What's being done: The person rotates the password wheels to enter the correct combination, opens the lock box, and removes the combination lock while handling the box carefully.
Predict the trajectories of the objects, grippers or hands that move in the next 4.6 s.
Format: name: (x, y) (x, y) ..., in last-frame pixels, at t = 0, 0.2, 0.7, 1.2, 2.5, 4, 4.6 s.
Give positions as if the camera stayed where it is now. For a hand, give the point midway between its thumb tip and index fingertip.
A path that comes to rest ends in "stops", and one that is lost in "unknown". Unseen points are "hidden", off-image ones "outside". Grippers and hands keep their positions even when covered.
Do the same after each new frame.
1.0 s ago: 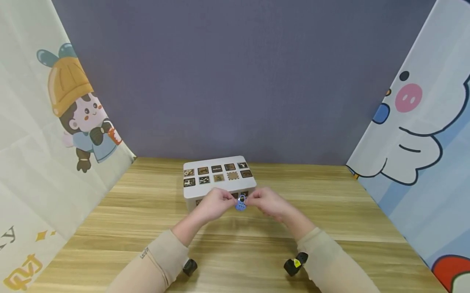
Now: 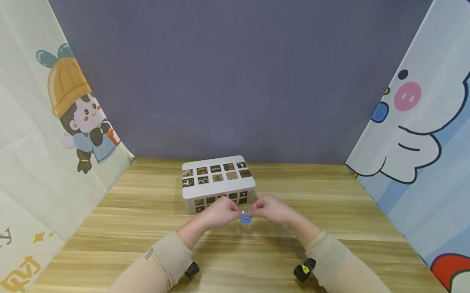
small blue combination padlock: (246, 218) (247, 219) (248, 225) (248, 230) (249, 239) stops
left hand: (241, 220) (242, 221) (241, 225) (242, 229) (242, 237) (242, 231) unknown
right hand: (252, 218) (252, 219) (256, 225) (256, 230) (256, 238) (256, 231) unknown

